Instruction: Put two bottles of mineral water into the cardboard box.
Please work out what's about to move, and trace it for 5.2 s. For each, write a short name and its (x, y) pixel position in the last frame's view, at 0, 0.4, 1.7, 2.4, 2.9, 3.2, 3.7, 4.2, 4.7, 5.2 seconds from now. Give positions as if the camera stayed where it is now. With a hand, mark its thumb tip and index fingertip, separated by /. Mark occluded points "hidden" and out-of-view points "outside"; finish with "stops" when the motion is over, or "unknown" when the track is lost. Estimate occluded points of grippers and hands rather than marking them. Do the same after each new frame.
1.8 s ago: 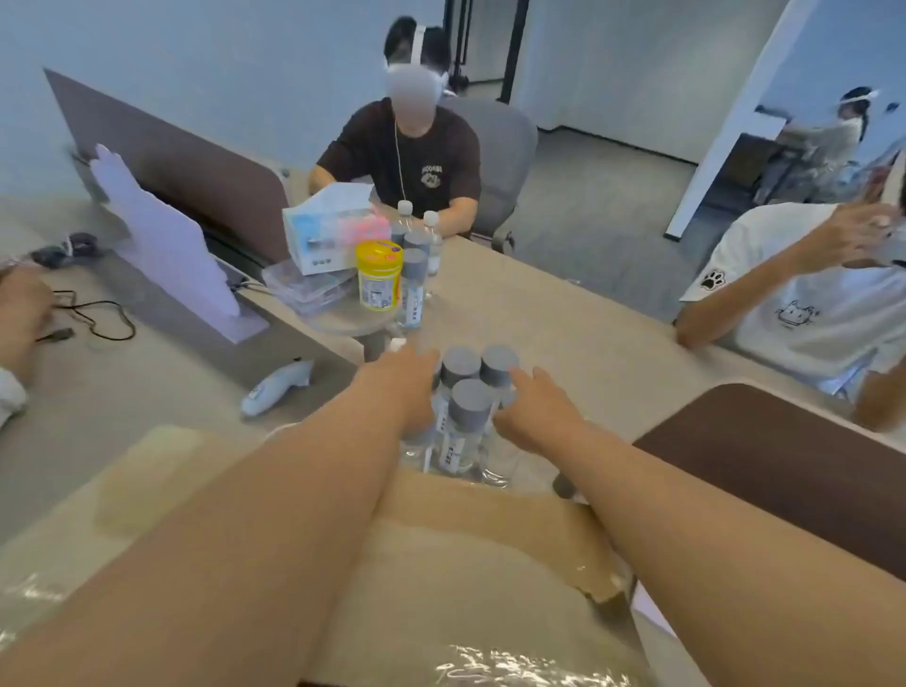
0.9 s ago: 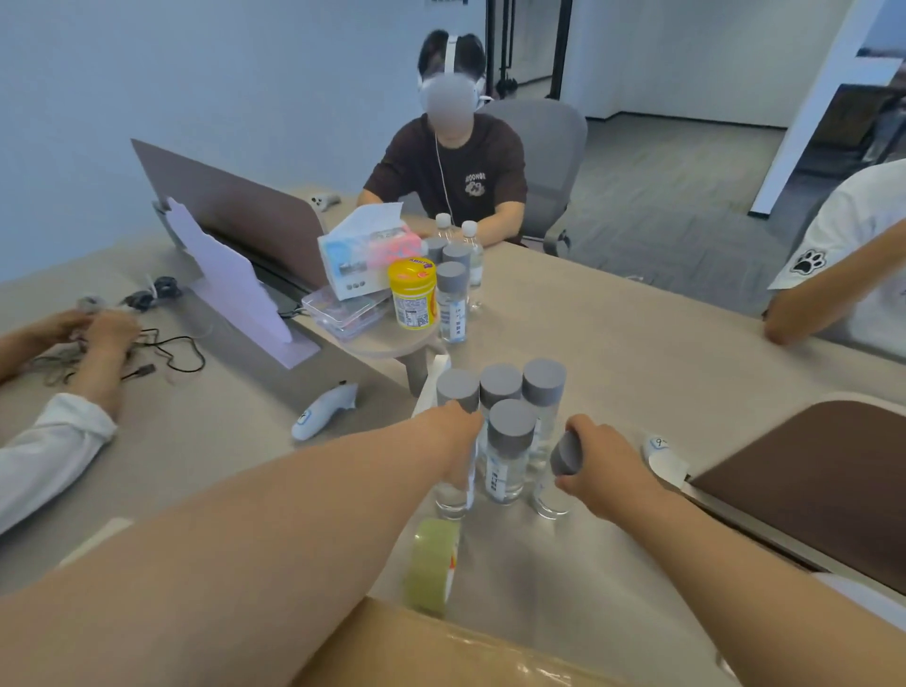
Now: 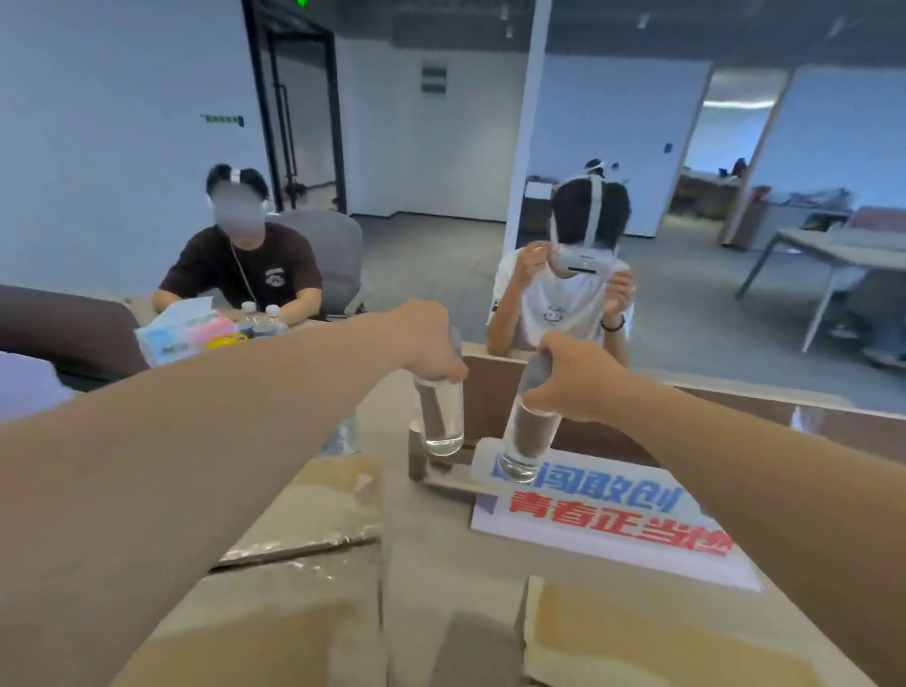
clear water bottle with grey cap: (442, 404) (687, 627) outside outside outside outside outside outside outside hidden
clear water bottle with grey cap: (531, 422) (825, 662) outside outside outside outside outside outside outside outside
small cardboard box: (665, 644) (665, 644) (665, 644) outside outside outside outside outside outside outside
left hand: (458, 373)/(441, 365) (721, 580)/(672, 541) (689, 648)/outside outside outside outside outside (695, 644)/outside (700, 678)/(666, 672) (646, 648)/(653, 648)
right hand: (521, 395)/(536, 366) (798, 600)/(825, 585) (752, 677)/outside outside outside outside (820, 669)/(834, 589) (724, 633)/(754, 571) (744, 663)/(759, 579) outside/(832, 679)

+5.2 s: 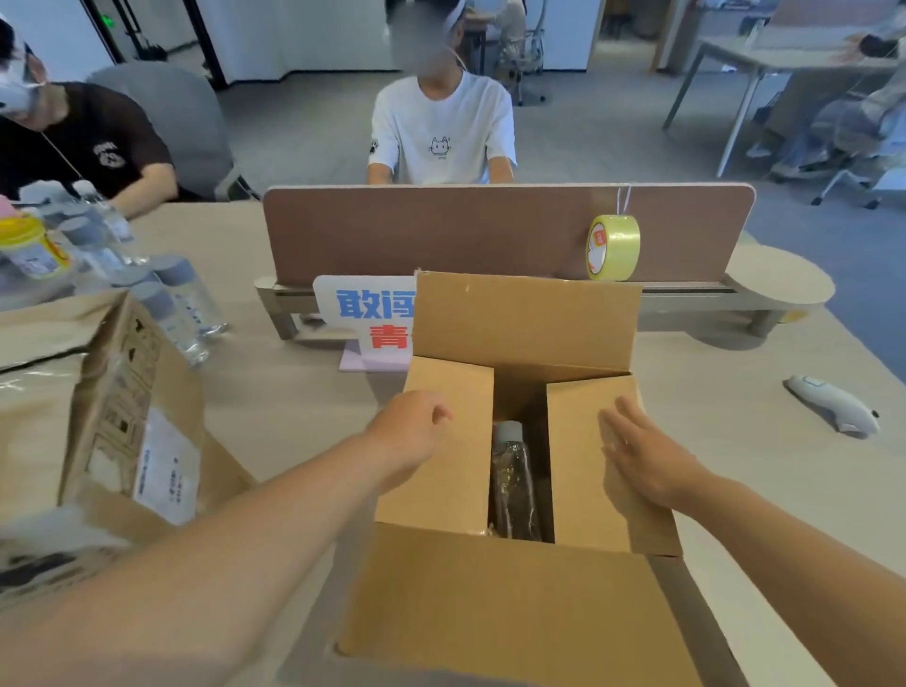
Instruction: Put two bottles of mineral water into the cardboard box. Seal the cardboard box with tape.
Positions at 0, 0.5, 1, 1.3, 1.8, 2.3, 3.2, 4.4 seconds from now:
small cardboard box: (521, 489) (519, 478) (520, 472) (510, 455) (491, 430) (489, 418) (487, 453) hidden
left hand: (442, 413)/(452, 414) (377, 554)/(409, 462) (428, 464)/(403, 411) (418, 469)/(402, 425) (410, 443)/(381, 422) (439, 281)/(390, 235) (390, 427)/(409, 419) (600, 167)/(594, 185)
right hand: (601, 435)/(597, 407) (651, 537)/(623, 502) (676, 497)/(650, 497) (630, 486)/(622, 484) (603, 444)/(617, 450) (567, 307)/(601, 283) (576, 432)/(560, 419) (625, 208)/(615, 215)

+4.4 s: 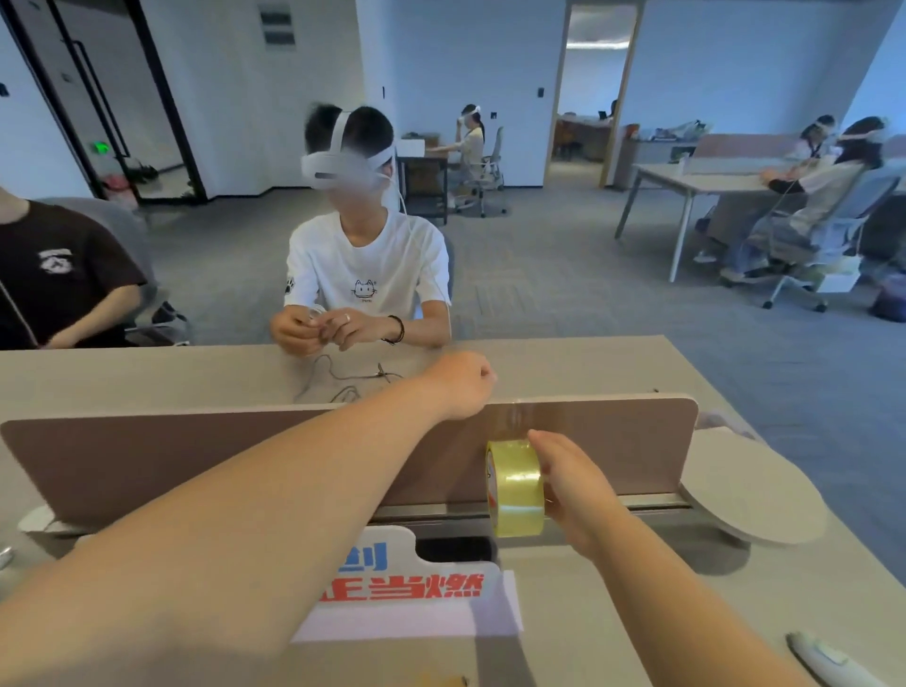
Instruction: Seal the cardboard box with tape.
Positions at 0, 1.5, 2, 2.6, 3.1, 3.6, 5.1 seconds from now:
yellowish roll of packing tape: (515, 487) (551, 450) (569, 461) outside outside outside outside
left hand: (490, 373)/(486, 391) (534, 384)/(526, 409) (495, 379)/(505, 399) (173, 607)/outside outside outside outside
right hand: (524, 435)/(514, 438) (525, 375)/(539, 387) (529, 375)/(542, 384) outside outside outside outside

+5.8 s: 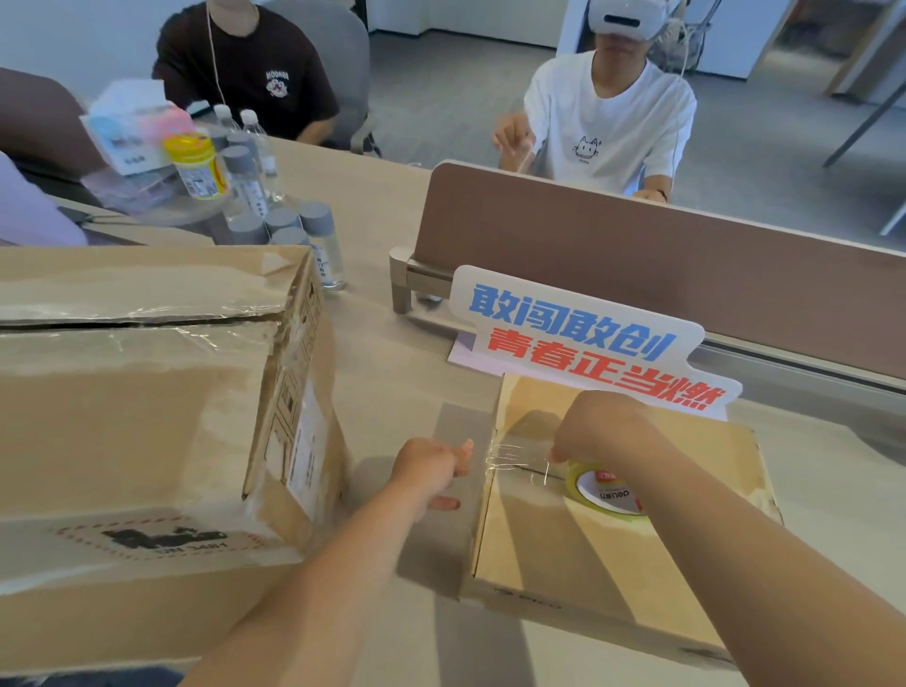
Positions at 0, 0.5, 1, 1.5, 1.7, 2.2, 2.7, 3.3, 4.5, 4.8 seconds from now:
yellowish roll of packing tape: (612, 486) (605, 487) (603, 478) (614, 483) (610, 485) (614, 476) (627, 481) (722, 524) (724, 512) (737, 519)
left hand: (472, 443)/(467, 461) (482, 468)/(465, 509) (527, 450)/(525, 408) (530, 459)/(513, 423) (547, 444)/(520, 400) (532, 447)/(520, 398) (536, 446)/(521, 398) (541, 458)/(545, 401) (607, 466)/(579, 409) (619, 458)/(580, 411)
right hand: (549, 453)/(575, 437) (556, 448)/(577, 438) (563, 430)/(569, 436) (596, 394)/(584, 373) (615, 402)/(600, 381) (622, 422)/(654, 466) (595, 424)/(641, 452) (687, 467)/(687, 469) (711, 444)/(701, 453) (712, 453)/(759, 491)

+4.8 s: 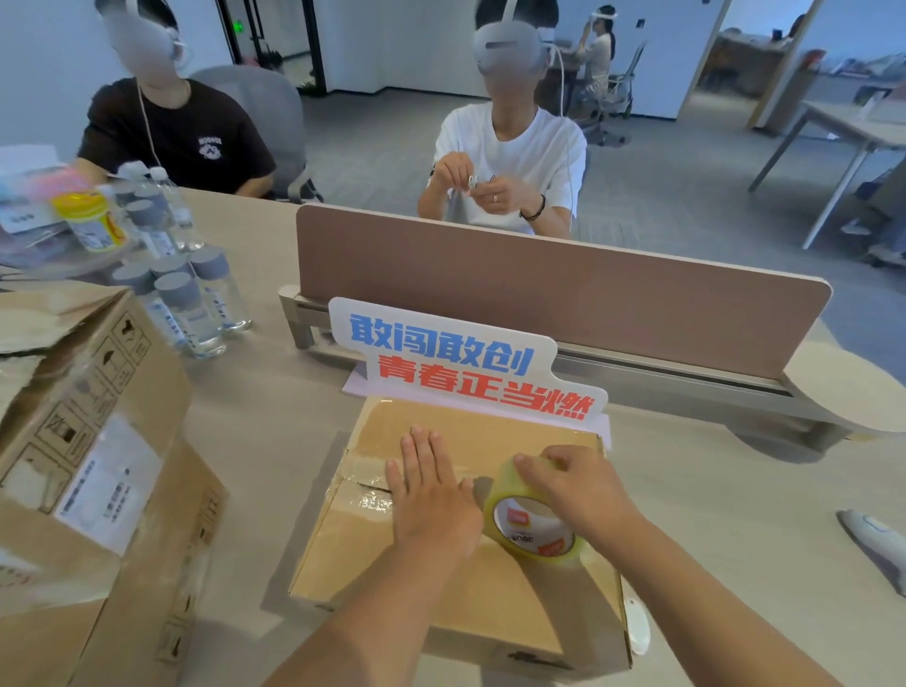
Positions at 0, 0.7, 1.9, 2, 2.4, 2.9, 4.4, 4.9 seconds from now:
yellowish roll of packing tape: (535, 514) (608, 544) (622, 528) (621, 528) (599, 545) (757, 576) (688, 591) (671, 590)
left hand: (460, 468)/(424, 426) (469, 471)/(430, 425) (494, 492)/(480, 431) (504, 487)/(480, 433) (520, 496)/(503, 437) (543, 490)/(508, 437) (601, 510)/(561, 452) (609, 504)/(614, 454)
right hand: (518, 453)/(552, 485) (577, 486)/(572, 499) (536, 476)/(546, 466) (523, 467)/(547, 446) (569, 458)/(574, 449) (647, 501)/(705, 501) (624, 523)/(670, 536) (623, 523)/(673, 559)

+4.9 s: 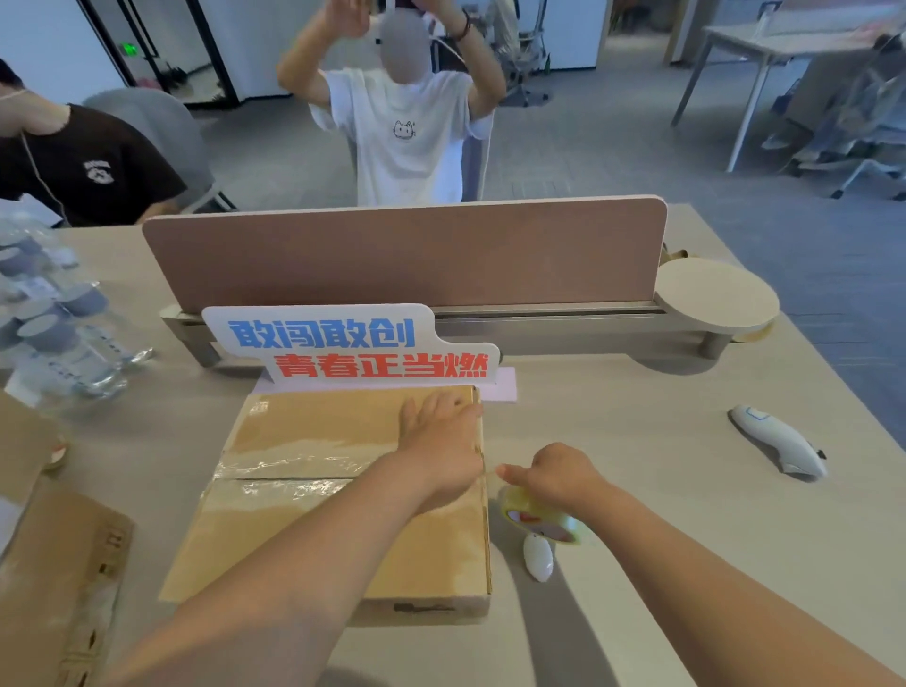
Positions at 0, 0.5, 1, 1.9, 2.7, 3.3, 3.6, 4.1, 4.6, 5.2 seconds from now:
yellowish roll of packing tape: (541, 516) (528, 512) (523, 505) (523, 505) (526, 501) (548, 487) (549, 483) stops
small white oval cutter: (538, 555) (538, 555) (536, 554) (573, 519) (587, 560) (541, 537) (521, 505) (536, 548) (551, 523) (551, 523)
left hand: (477, 449)/(483, 402) (498, 461)/(524, 459) (491, 467)/(520, 450) (505, 434)/(507, 423) (549, 489)/(540, 492) (561, 480)/(561, 479) (564, 473)/(563, 476) (566, 472)/(564, 475) (568, 483)/(572, 481) (488, 453)/(470, 391)
right hand: (497, 464)/(542, 487) (506, 461)/(529, 479) (530, 556)/(549, 547) (565, 517)/(574, 523) (587, 545)/(557, 534) (531, 544)/(530, 560) (518, 502)/(523, 520) (536, 556)/(536, 558) (575, 461)/(572, 440) (536, 476)/(572, 487)

